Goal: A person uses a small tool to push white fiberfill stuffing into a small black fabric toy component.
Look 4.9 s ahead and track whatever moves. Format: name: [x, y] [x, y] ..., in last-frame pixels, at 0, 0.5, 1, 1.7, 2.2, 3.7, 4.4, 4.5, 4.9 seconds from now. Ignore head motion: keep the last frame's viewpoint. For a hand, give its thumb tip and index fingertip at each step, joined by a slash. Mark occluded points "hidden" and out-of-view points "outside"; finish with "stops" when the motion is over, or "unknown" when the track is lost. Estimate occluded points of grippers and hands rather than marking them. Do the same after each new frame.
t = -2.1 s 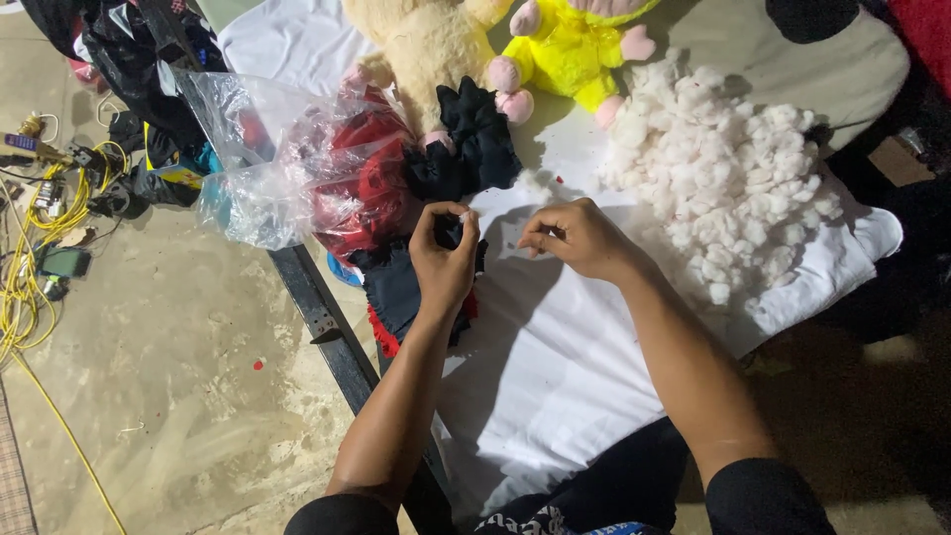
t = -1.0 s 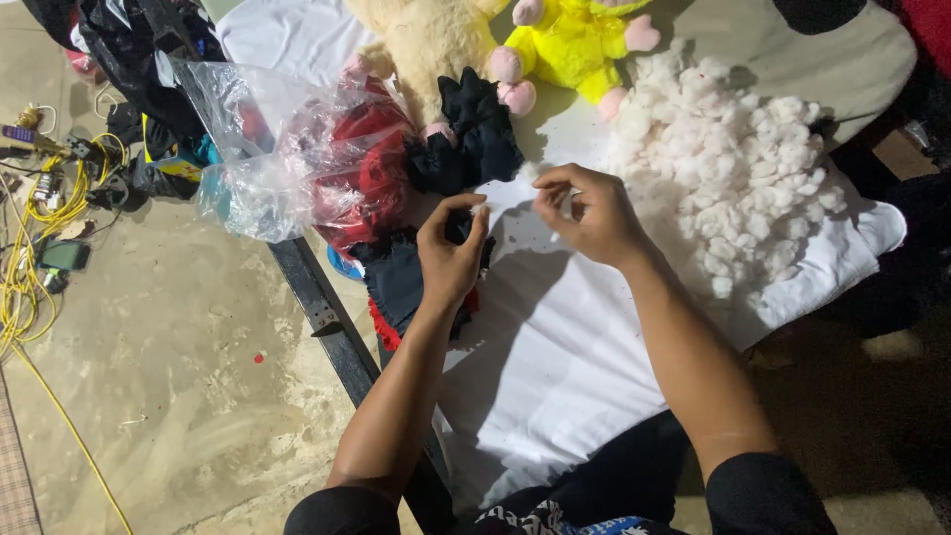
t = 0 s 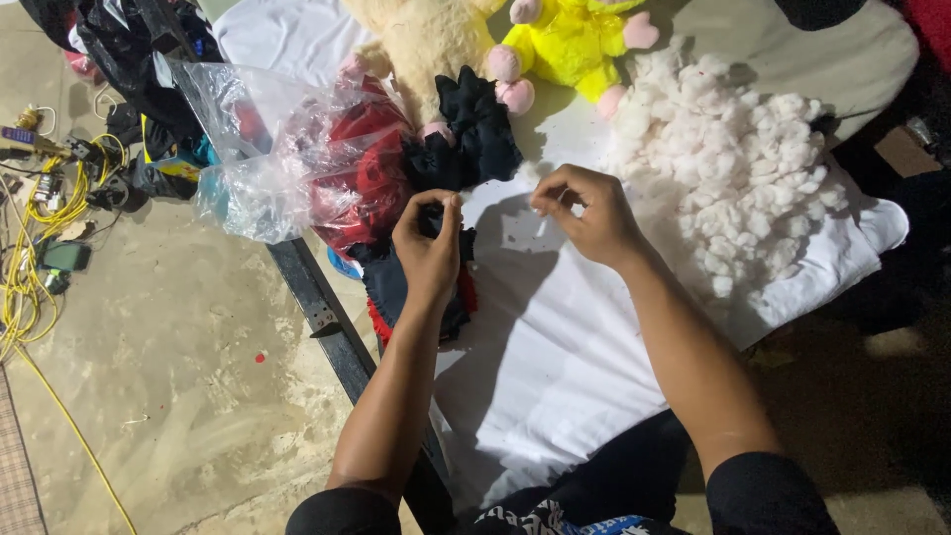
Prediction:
small black fabric toy piece: [434, 223] [445, 227] [444, 227] [445, 229] [445, 229] [446, 230] [450, 228] [452, 229] [475, 237]
left hand: [453, 198]/[456, 200] [469, 201]/[468, 204] [468, 203]/[468, 205] [469, 205]/[468, 209] [466, 208]/[469, 210] [466, 207]/[468, 210] [471, 206]/[472, 208] [477, 209]/[476, 209] [511, 227]/[503, 221]
right hand: [535, 197]/[534, 198] [524, 216]/[533, 218] [535, 205]/[532, 214] [537, 204]/[524, 211] [538, 195]/[533, 213] [523, 212]/[528, 225] [557, 194]/[547, 215] [564, 185]/[541, 201] [511, 236]/[508, 213]

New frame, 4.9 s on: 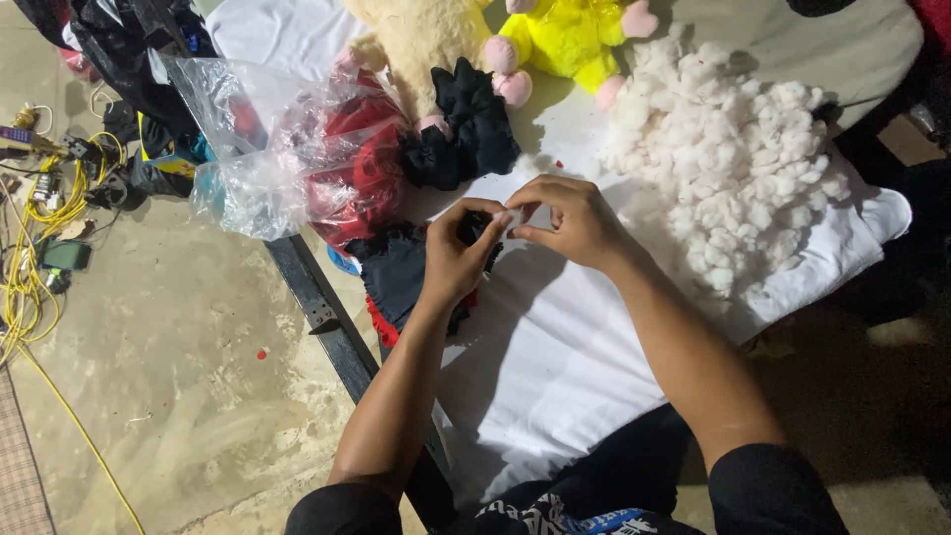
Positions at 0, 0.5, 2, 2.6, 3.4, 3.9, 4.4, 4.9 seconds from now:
small black fabric toy piece: [474, 230] [450, 224] stops
left hand: [510, 220]/[502, 213] [479, 207]/[478, 207] stops
right hand: [510, 229]/[507, 206] [531, 197]/[530, 205] [544, 186]/[531, 191] [530, 209]/[518, 202] [541, 202]/[542, 197] [534, 208]/[532, 202] [549, 192]/[542, 201] [541, 202]/[556, 210]

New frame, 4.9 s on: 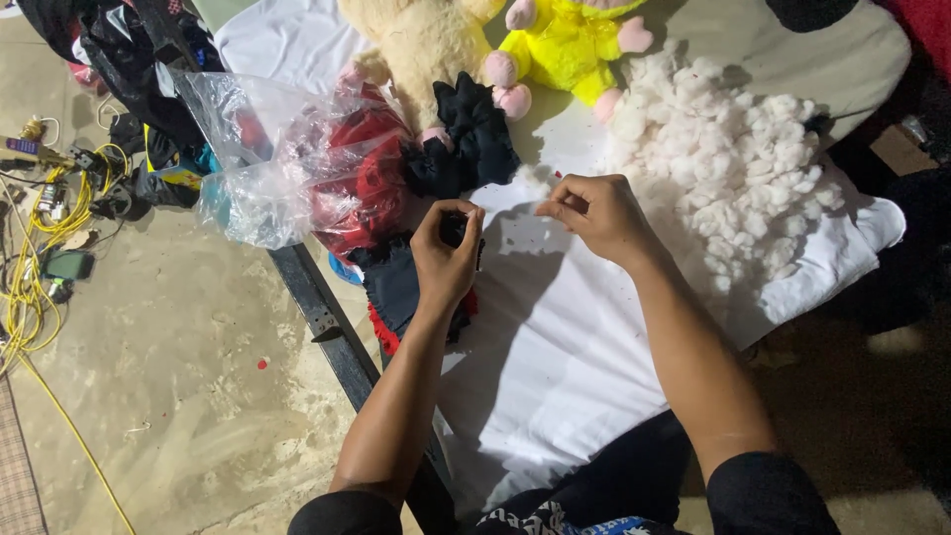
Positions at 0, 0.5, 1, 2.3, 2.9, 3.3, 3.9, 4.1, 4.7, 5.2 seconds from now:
small black fabric toy piece: [453, 230] [454, 229] [478, 238] [464, 234] [469, 240] [462, 238] stops
left hand: [478, 213]/[475, 214] [480, 212]/[477, 210] [513, 230]/[511, 226] [490, 217]/[493, 204] [497, 227]/[504, 221] [490, 223]/[498, 214] [481, 213]/[487, 201] [497, 226]/[497, 216] [492, 223]/[493, 212] [496, 219]/[492, 226]
right hand: [539, 209]/[554, 216] [574, 185]/[552, 193] [514, 230]/[513, 220] [529, 210]/[529, 206] [532, 204]/[515, 212] [537, 199]/[528, 203] [548, 179]/[536, 177] [538, 198]/[532, 189] [539, 201]/[523, 195] [535, 196]/[523, 207]

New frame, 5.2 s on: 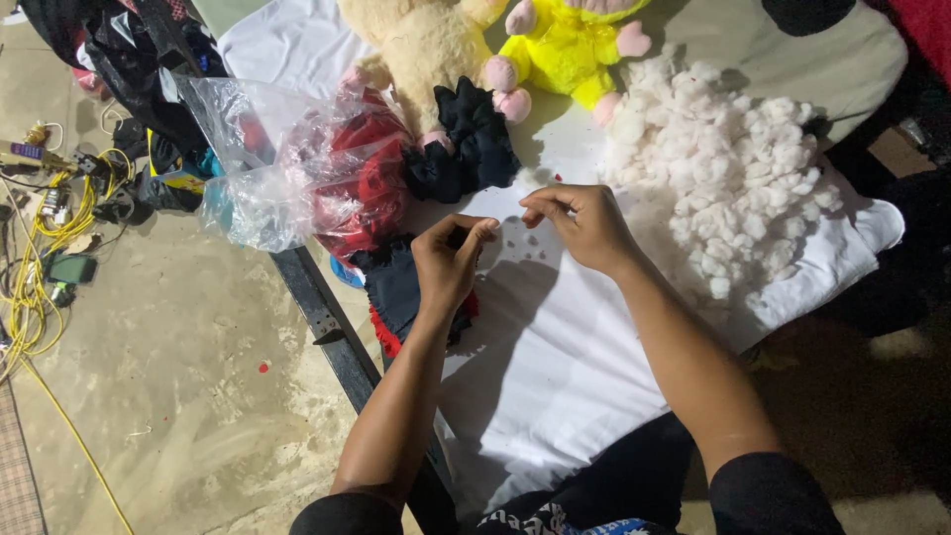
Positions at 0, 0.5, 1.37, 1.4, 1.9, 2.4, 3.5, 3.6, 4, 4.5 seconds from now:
small black fabric toy piece: [459, 239] [474, 243] [487, 255] [486, 256] [490, 245] [489, 242] [508, 246] [509, 244] [511, 251] [505, 240]
left hand: [496, 223]/[493, 229] [507, 229]/[509, 219] [504, 222]/[513, 227] [503, 222]/[512, 226] [507, 257]/[502, 198] [508, 235]/[478, 185] [530, 258]/[489, 184] [522, 264]/[502, 192] [527, 270]/[524, 226] [516, 260]/[509, 213]
right hand: [536, 200]/[523, 210] [545, 197]/[523, 200] [509, 232]/[505, 222] [511, 231]/[506, 222] [530, 208]/[526, 203] [521, 217]/[521, 216] [529, 213]/[525, 226] [536, 211]/[533, 227] [545, 222]/[518, 222] [522, 247]/[504, 236]

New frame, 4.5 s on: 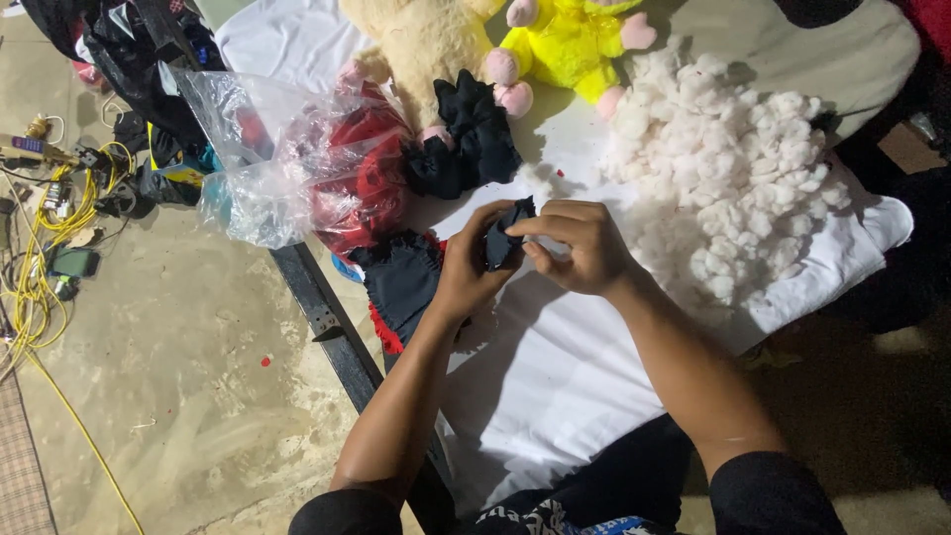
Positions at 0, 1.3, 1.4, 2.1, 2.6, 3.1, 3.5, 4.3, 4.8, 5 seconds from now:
small black fabric toy piece: [507, 236] [502, 244] [500, 237] [500, 239] [499, 244] [500, 243] [497, 222] [497, 210] [503, 212] [506, 217]
left hand: [518, 256]/[511, 208] [517, 267]/[519, 222] [510, 258]/[508, 214] [514, 256]/[507, 218] [517, 257]/[511, 218] [519, 245]/[492, 228] [512, 235]/[479, 195] [469, 206]/[473, 185] [474, 206]/[481, 174] [480, 210]/[493, 185]
right hand: [524, 243]/[506, 231] [531, 242]/[523, 255] [551, 231]/[539, 233] [531, 219]/[539, 219] [513, 223]/[515, 226] [515, 228]/[517, 227] [526, 227]/[521, 216] [522, 224]/[533, 235] [516, 239]/[535, 233] [514, 238]/[547, 248]

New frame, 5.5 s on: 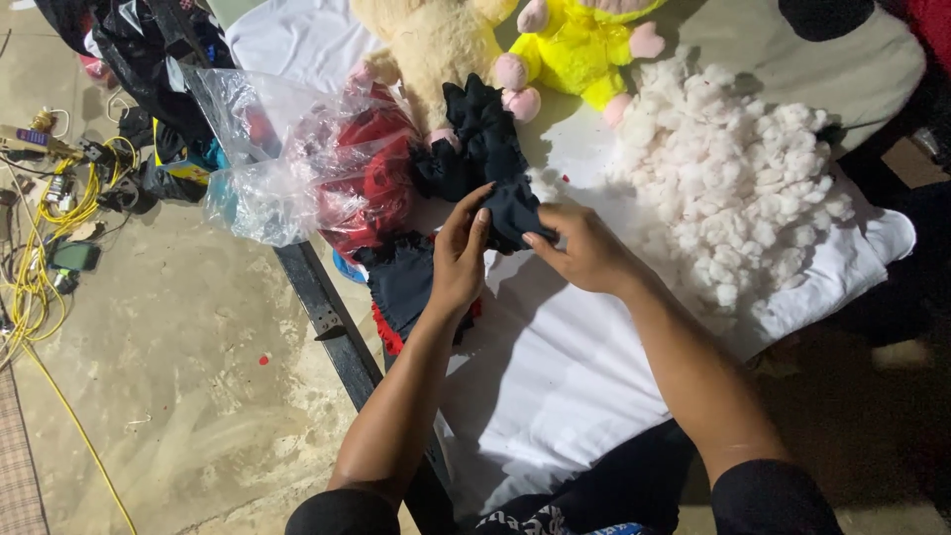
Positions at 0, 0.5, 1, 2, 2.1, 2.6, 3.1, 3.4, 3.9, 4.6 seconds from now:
small black fabric toy piece: [513, 215] [512, 221] [512, 224] [505, 238] [503, 235] [503, 230] [503, 236] [506, 236] [507, 252] [475, 220]
left hand: [486, 213]/[494, 188] [506, 257]/[508, 192] [517, 258]/[494, 172] [502, 255]/[507, 198] [501, 257]/[500, 195] [507, 257]/[500, 202] [506, 257]/[501, 200] [514, 257]/[504, 200] [519, 275]/[511, 228] [489, 232]/[483, 209]
right hand: [530, 228]/[543, 246] [531, 234]/[557, 255] [517, 252]/[546, 258] [513, 265]/[538, 266] [506, 257]/[531, 259] [517, 249]/[529, 250] [509, 262]/[534, 261] [511, 258]/[539, 264] [523, 270]/[516, 270] [553, 247]/[548, 225]

